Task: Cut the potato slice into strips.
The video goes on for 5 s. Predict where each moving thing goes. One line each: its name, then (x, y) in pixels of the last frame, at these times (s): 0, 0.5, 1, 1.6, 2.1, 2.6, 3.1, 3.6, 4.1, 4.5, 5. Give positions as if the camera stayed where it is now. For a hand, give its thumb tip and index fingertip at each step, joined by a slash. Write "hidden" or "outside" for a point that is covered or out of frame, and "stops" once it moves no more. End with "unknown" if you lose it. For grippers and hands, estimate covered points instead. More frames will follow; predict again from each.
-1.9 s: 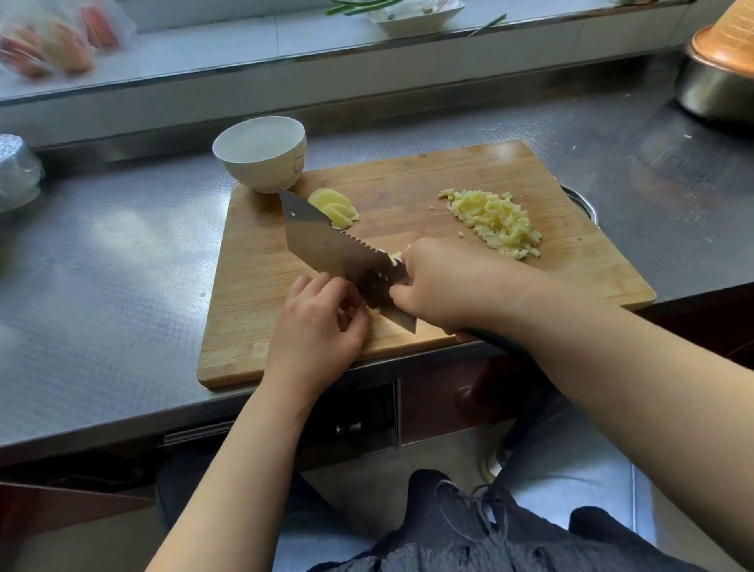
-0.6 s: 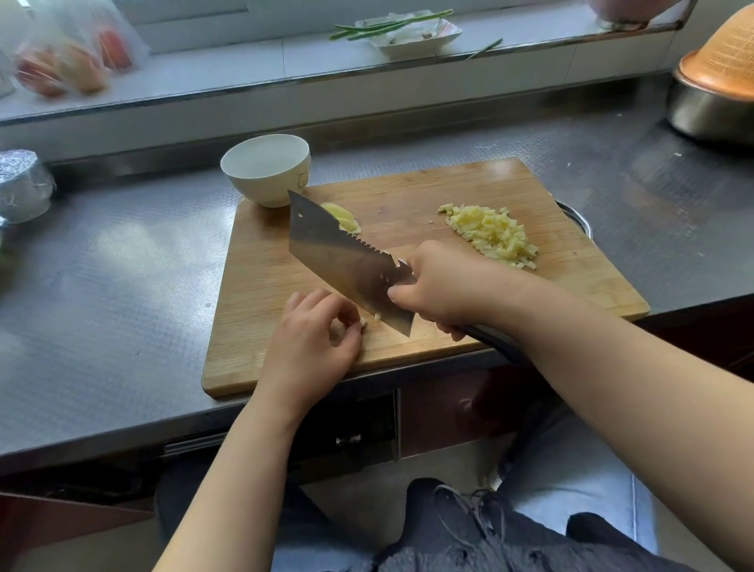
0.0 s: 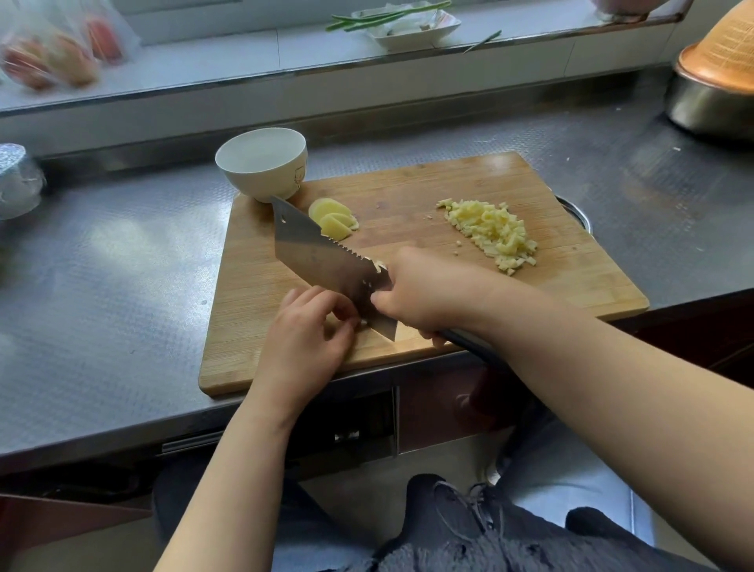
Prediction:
steel cleaver: (337, 269) (371, 230) (352, 286) (485, 219) (468, 181) (422, 200) (529, 231) (535, 182) (475, 191) (448, 203) (440, 218)
stack of potato slices: (333, 218) (333, 218) (333, 218) (333, 218) (333, 218) (333, 218) (333, 218) (333, 218) (355, 211) (354, 218) (364, 244)
small bunch of potato pieces: (357, 322) (375, 296) (396, 267) (451, 221) (498, 181) (515, 208) hidden hidden hidden hidden hidden
left hand: (348, 323)/(352, 321) (369, 304)/(371, 286) (306, 266)/(310, 265) (361, 248)/(357, 250) (342, 143)/(355, 121) (524, 233)/(536, 222) (470, 188)/(462, 174) (392, 206)/(397, 195) (361, 230)/(339, 203) (368, 238)/(347, 201) (377, 267)/(360, 232)
right hand: (381, 288)/(400, 304) (397, 267)/(403, 281) (387, 306)/(399, 309) (515, 242)/(521, 248) (511, 244)/(535, 205) (515, 271)/(540, 224) (567, 285)/(600, 259) (554, 255)/(598, 234) (496, 249)/(526, 230) (469, 256)/(492, 234) (462, 263)/(481, 243)

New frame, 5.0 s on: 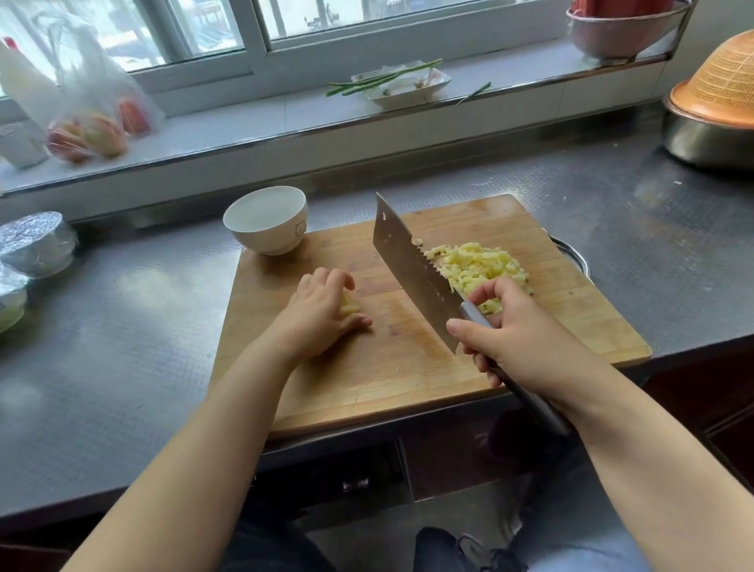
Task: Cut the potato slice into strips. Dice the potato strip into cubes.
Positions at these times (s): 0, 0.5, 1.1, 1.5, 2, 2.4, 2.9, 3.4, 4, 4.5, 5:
steel cleaver: (422, 276) (388, 289) (389, 292) (394, 290) (396, 290) (373, 296) (367, 298) (373, 301) (367, 307) (359, 303) (354, 303)
stack of potato slices: (348, 305) (335, 322) (341, 320) (337, 320) (334, 328) (351, 325) (355, 323) (330, 324) (351, 339) stops
left hand: (371, 317)/(355, 283) (344, 302)/(345, 279) (361, 324)/(358, 300) (346, 306)/(357, 293) (353, 326)/(360, 310) (359, 338)/(354, 280) (366, 330)/(350, 288) (325, 306)/(311, 303) (353, 359)/(332, 316) (365, 364)/(354, 313) (369, 356)/(355, 318)
right hand: (445, 320)/(463, 299) (414, 328)/(432, 310) (415, 325)/(426, 305) (419, 323)/(429, 302) (421, 320)/(429, 300) (396, 318)/(398, 306) (385, 324)/(390, 312) (395, 324)/(395, 320) (392, 327)/(390, 324) (396, 333)/(399, 344) (399, 328)/(400, 332)

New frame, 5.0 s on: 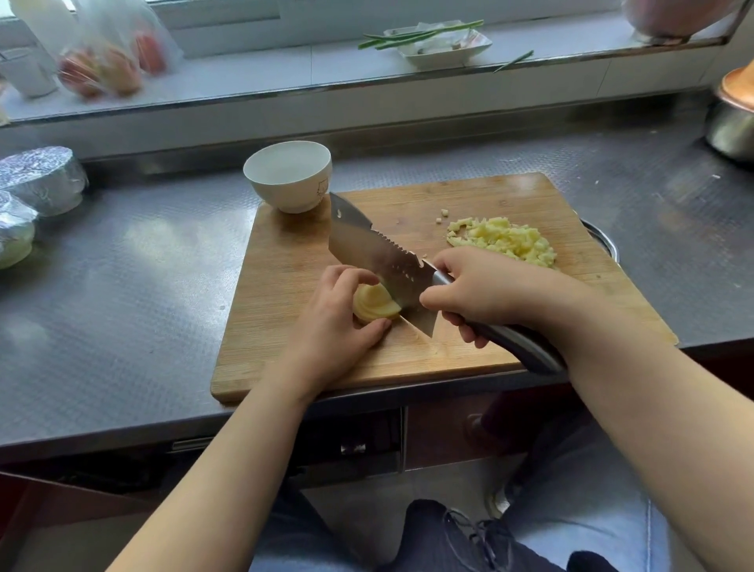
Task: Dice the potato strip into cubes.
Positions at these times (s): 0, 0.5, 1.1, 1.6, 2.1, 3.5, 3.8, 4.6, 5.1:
steel cleaver: (384, 263) (390, 261) (386, 258) (379, 247) (374, 257) (385, 259) (376, 247) (389, 261) (371, 252)
stack of potato slices: (373, 302) (377, 305) (389, 306) (387, 306) (385, 307) (377, 311) (381, 311) (374, 312) (375, 314)
left hand: (390, 321)/(379, 282) (396, 323)/(379, 293) (384, 297)/(380, 293) (383, 297)/(380, 294) (383, 298)/(377, 294) (369, 297)/(369, 296) (371, 298)/(370, 292) (366, 297)/(366, 295) (363, 301)/(364, 294)
right hand: (427, 293)/(429, 297) (431, 293)/(426, 291) (434, 295)/(425, 294) (427, 278)/(420, 277) (420, 297)/(418, 304) (433, 298)/(434, 302) (423, 284)/(426, 291) (430, 301)/(432, 303) (413, 288)/(416, 293)

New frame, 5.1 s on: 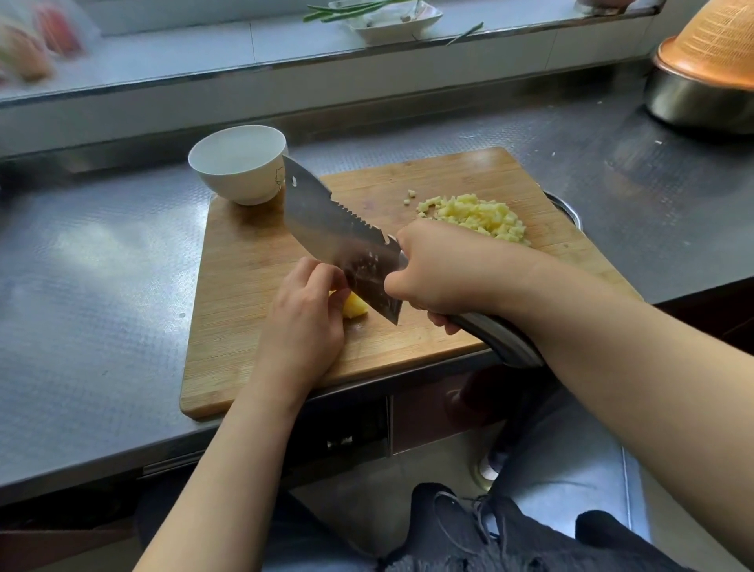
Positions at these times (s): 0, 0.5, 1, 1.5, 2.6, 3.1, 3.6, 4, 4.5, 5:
steel cleaver: (345, 239) (335, 251) (356, 247) (340, 242) (346, 235) (335, 244) (328, 258) (325, 260) (345, 226) (344, 276)
stack of potato slices: (353, 304) (352, 307) (349, 306) (348, 307) (344, 307) (346, 308) (338, 312) (336, 313) (347, 297) (353, 294)
left hand: (339, 292)/(340, 285) (338, 293)/(340, 287) (334, 291)/(338, 291) (333, 292)/(340, 288) (328, 295)/(336, 292) (333, 293)/(336, 291) (323, 301)/(329, 301) (322, 303)/(328, 302) (322, 297)/(330, 296) (335, 241)/(329, 228)
right hand: (392, 274)/(397, 278) (386, 277)/(391, 286) (405, 286)/(408, 291) (391, 274)/(398, 282) (398, 278)/(401, 283) (388, 275)/(393, 281) (379, 289)/(381, 299) (381, 300)/(384, 308) (396, 270)/(400, 275) (365, 302)/(386, 293)

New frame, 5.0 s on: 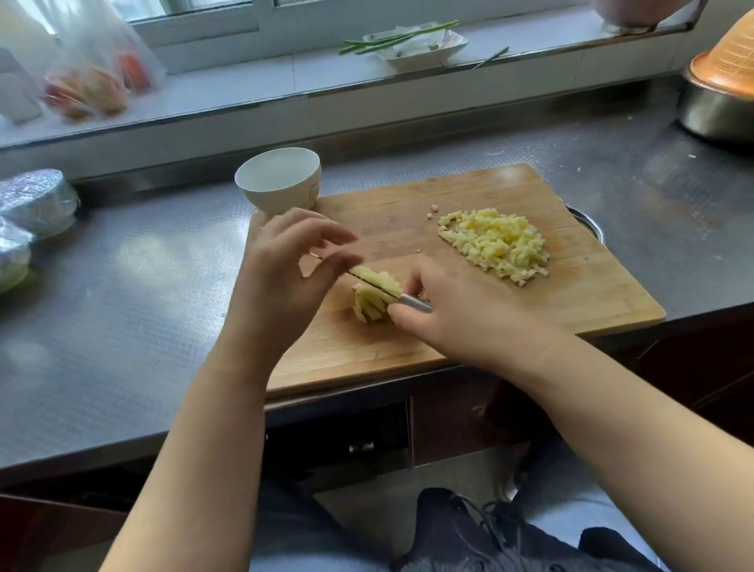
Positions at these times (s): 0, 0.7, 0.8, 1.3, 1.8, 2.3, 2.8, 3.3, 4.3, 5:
steel cleaver: (365, 281) (383, 330) (382, 328) (377, 328) (361, 343) (365, 306) (442, 233) (446, 226) (434, 239) (426, 237)
stack of potato slices: (372, 297) (382, 293) (383, 295) (394, 293) (393, 294) (397, 302) (397, 302) (396, 295) (387, 280) (384, 278)
left hand: (358, 248)/(352, 238) (401, 313)/(386, 291) (398, 313)/(389, 292) (384, 306)/(391, 292) (373, 299)/(389, 273) (355, 170)/(380, 165) (410, 340)/(421, 265) (414, 312)/(405, 282) (400, 307)/(373, 242) (390, 297)/(374, 252)
right hand: (383, 304)/(403, 297) (380, 329)/(398, 295) (380, 329)/(397, 291) (387, 346)/(408, 315) (380, 381)/(409, 350) (390, 349)/(412, 333) (467, 261)/(486, 270) (473, 251)/(488, 261) (453, 250)/(466, 268) (444, 246)/(457, 267)

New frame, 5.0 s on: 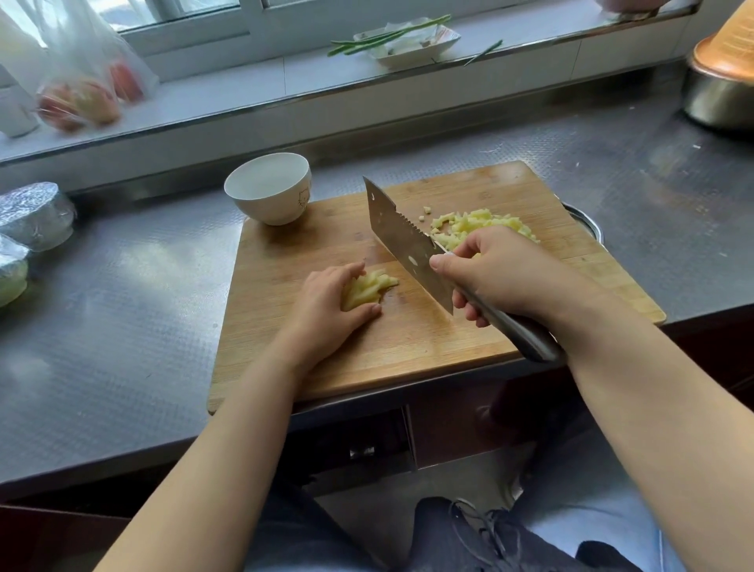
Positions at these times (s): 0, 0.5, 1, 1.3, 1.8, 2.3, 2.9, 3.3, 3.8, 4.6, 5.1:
steel cleaver: (411, 245) (385, 254) (389, 258) (392, 256) (372, 250) (382, 242) (367, 259) (381, 245) (361, 259) (364, 252) (365, 252)
stack of potato slices: (369, 288) (363, 294) (358, 300) (360, 294) (371, 299) (369, 303) (373, 307) (365, 305) (367, 312) (353, 313) (355, 311)
left hand: (380, 304)/(364, 259) (382, 294)/(358, 270) (375, 285)/(363, 285) (377, 290)/(365, 274) (373, 289)/(369, 287) (363, 289)/(364, 287) (364, 293)/(364, 290) (351, 291)/(351, 287) (358, 291)/(355, 291) (384, 307)/(359, 292) (381, 317)/(360, 299)
right hand: (429, 254)/(443, 275) (420, 268)/(430, 287) (425, 281)/(423, 278) (435, 283)/(424, 275) (419, 276)/(401, 263) (429, 276)/(413, 269) (418, 288)/(409, 289) (424, 280)/(416, 279) (410, 285)/(407, 286) (413, 282)/(410, 283) (415, 280)/(414, 282)

